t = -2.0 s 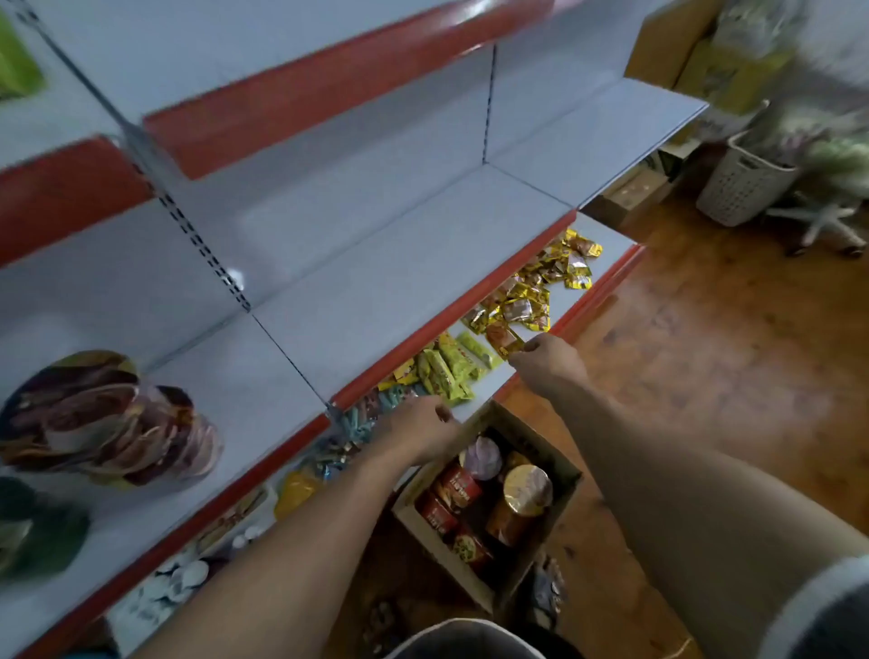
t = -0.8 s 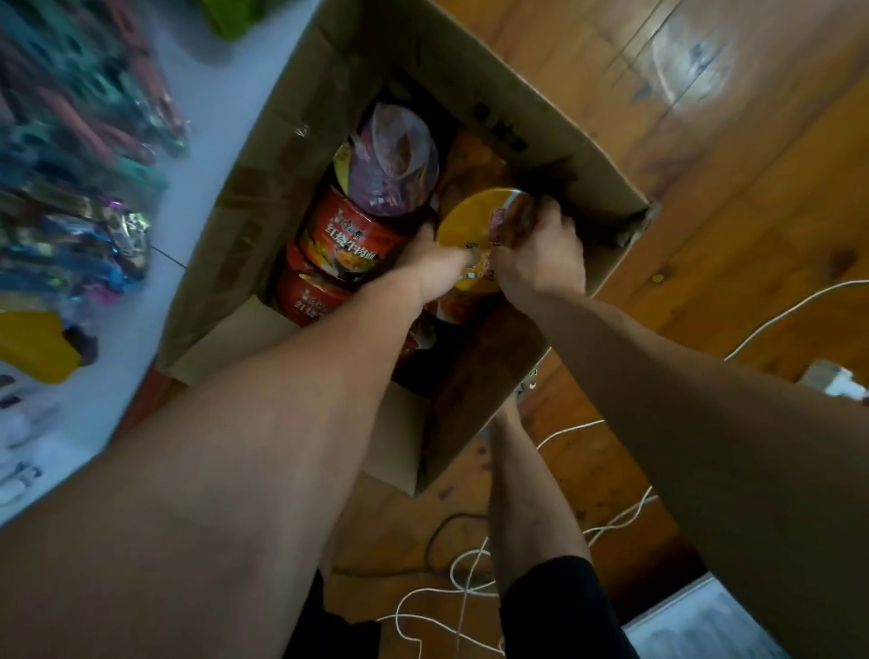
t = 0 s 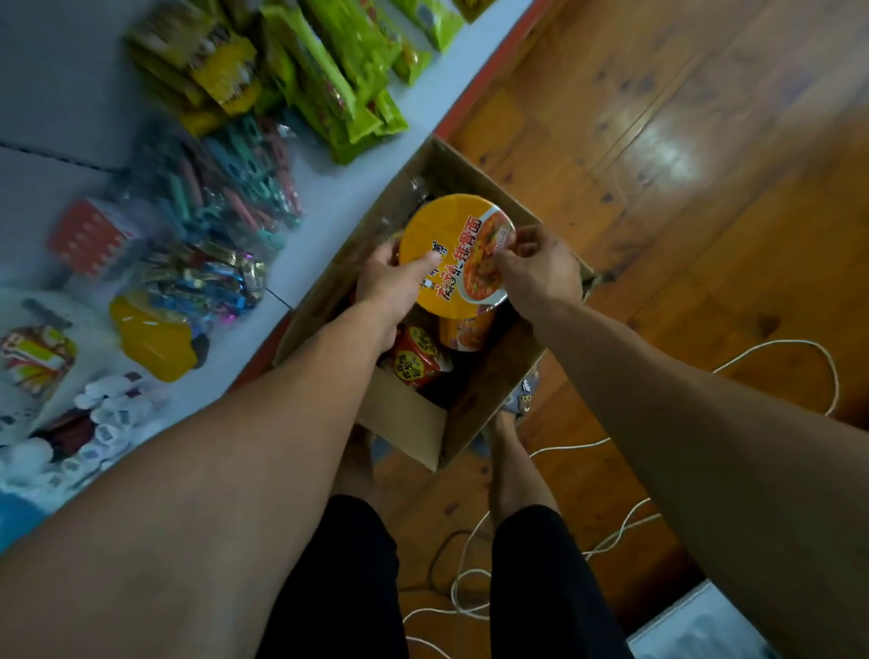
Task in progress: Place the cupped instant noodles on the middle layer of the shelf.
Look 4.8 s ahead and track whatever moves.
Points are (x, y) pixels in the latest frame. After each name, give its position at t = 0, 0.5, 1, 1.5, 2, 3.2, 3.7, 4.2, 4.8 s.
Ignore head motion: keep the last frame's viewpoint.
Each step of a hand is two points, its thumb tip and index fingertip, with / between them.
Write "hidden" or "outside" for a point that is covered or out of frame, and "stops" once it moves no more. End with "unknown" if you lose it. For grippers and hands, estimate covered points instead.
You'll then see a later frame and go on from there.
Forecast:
yellow instant noodle cup: (458, 255) (379, 243) hidden hidden hidden hidden hidden hidden hidden
left hand: (438, 251)/(414, 242) (322, 239)/(297, 213) unknown
right hand: (499, 242)/(509, 234) (474, 206)/(494, 185) unknown

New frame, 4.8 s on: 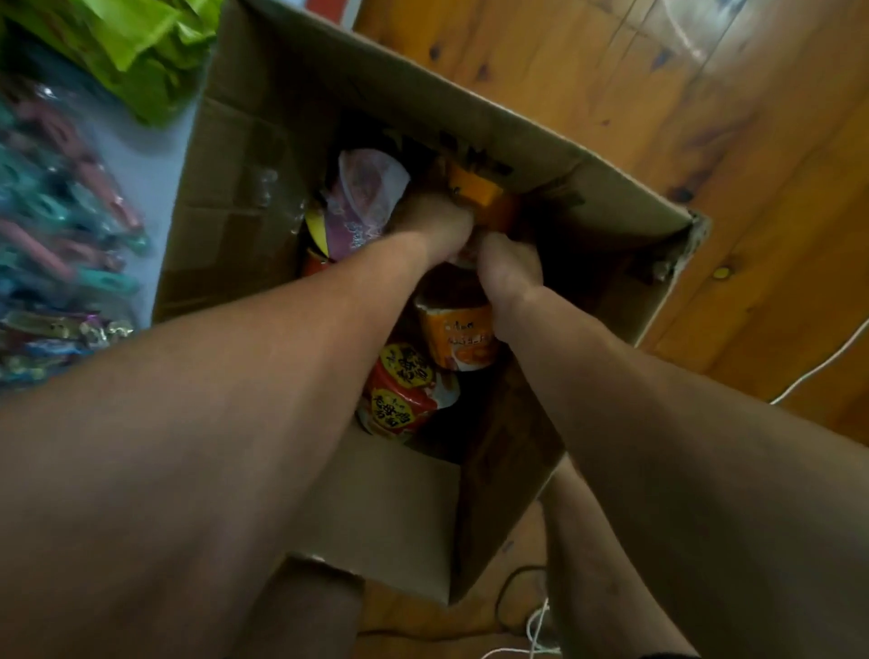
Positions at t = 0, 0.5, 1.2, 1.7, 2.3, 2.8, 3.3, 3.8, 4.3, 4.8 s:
yellow instant noodle cup: (479, 207) (485, 252) (468, 251) (377, 260) hidden hidden hidden hidden hidden hidden
left hand: (470, 204)/(464, 173) (477, 212)/(468, 205) (433, 285)/(414, 226) (215, 467)/(39, 295) unknown
right hand: (480, 238)/(479, 245) (499, 250)/(505, 248) (468, 290)/(515, 283) (344, 471)/(538, 333) unknown

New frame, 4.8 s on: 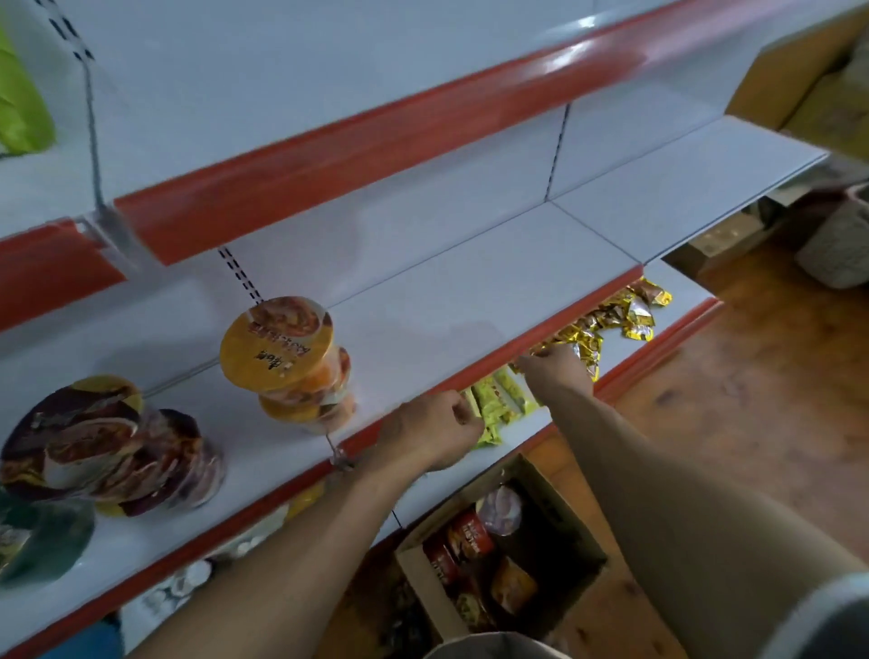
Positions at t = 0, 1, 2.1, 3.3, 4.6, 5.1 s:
yellow instant noodle cup: (513, 586) (513, 586) (518, 548) (428, 348) (401, 340) (401, 340)
left hand: (485, 418)/(472, 417) (515, 581)/(504, 574) (513, 546)/(496, 539) (423, 370)/(403, 355) (496, 427)/(492, 430) (530, 531)/(522, 539)
right hand: (523, 356)/(523, 371) (534, 552)/(540, 561) (542, 549)/(548, 550) (461, 351)/(466, 342) (518, 378)/(522, 383) (539, 454)/(544, 460)

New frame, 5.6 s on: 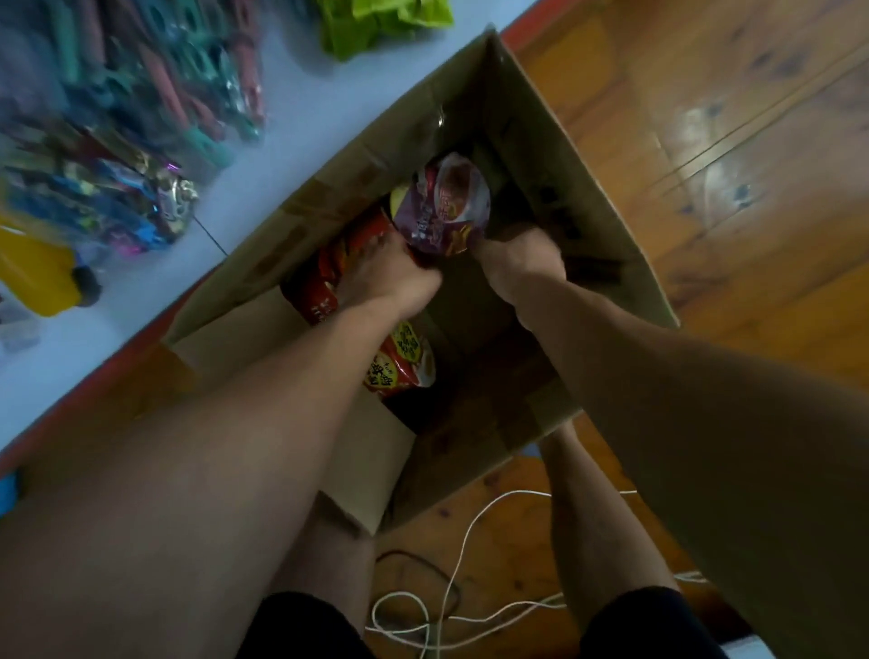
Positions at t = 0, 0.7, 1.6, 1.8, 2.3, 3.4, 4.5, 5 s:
purple instant noodle cup: (443, 205) (450, 212) (527, 44) hidden hidden hidden hidden hidden
red instant noodle cup: (360, 245) (360, 245) (360, 245) (360, 245) (360, 245) (360, 245) (360, 245) (381, 257)
left hand: (436, 266)/(400, 234) (423, 232)/(405, 204) unknown
right hand: (471, 235)/(487, 248) (458, 248)/(464, 247) unknown

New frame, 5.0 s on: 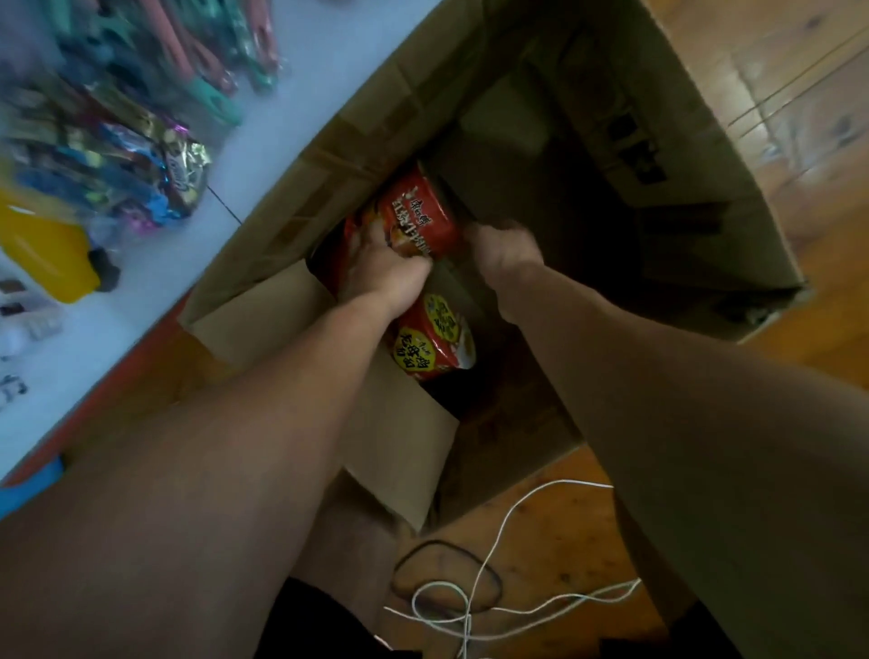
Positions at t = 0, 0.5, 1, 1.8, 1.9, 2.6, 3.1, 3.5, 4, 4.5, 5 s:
red instant noodle cup: (414, 217) (424, 206) (471, 190) hidden hidden hidden hidden hidden hidden hidden hidden
red instant noodle cup: (335, 255) (335, 255) (335, 255) (335, 255) (335, 255) (335, 255) (335, 255) (335, 255) (335, 255) (335, 255) (350, 289)
left hand: (427, 252)/(379, 217) (440, 188)/(385, 180) (436, 181)/(392, 190) unknown
right hand: (463, 227)/(468, 240) (448, 229)/(445, 237) (517, 198)/(539, 213) unknown

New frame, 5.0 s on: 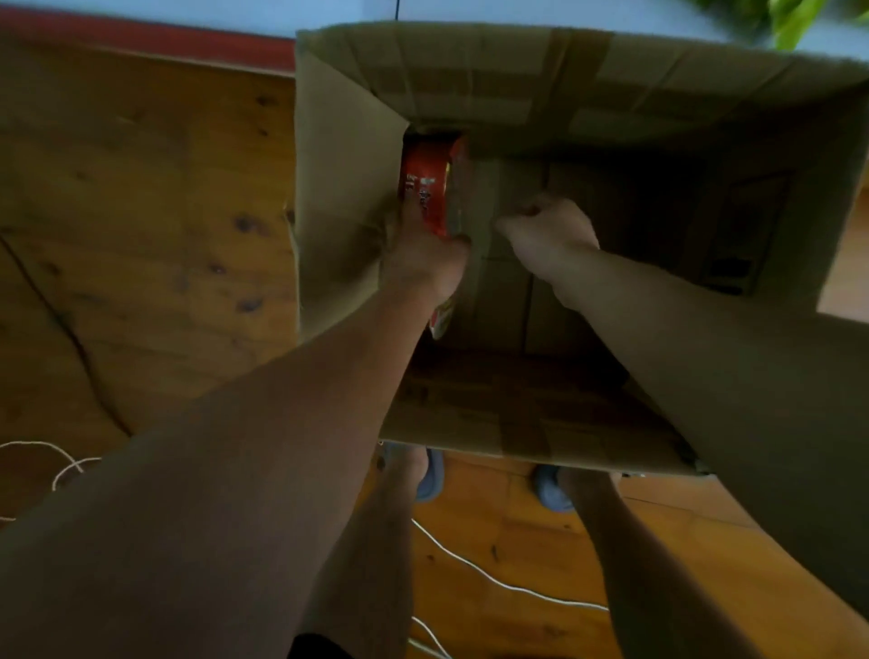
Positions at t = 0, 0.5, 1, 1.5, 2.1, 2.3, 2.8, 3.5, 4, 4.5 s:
red instant noodle cup: (432, 183) (434, 171) (526, 195) (674, 207) hidden hidden hidden hidden hidden hidden
left hand: (474, 237)/(428, 188) (447, 186)/(402, 155) (489, 204)/(481, 194) (627, 271)/(595, 221) unknown
right hand: (498, 217)/(504, 223) (492, 223)/(494, 225) (558, 207)/(578, 207) (799, 253)/(810, 199) unknown

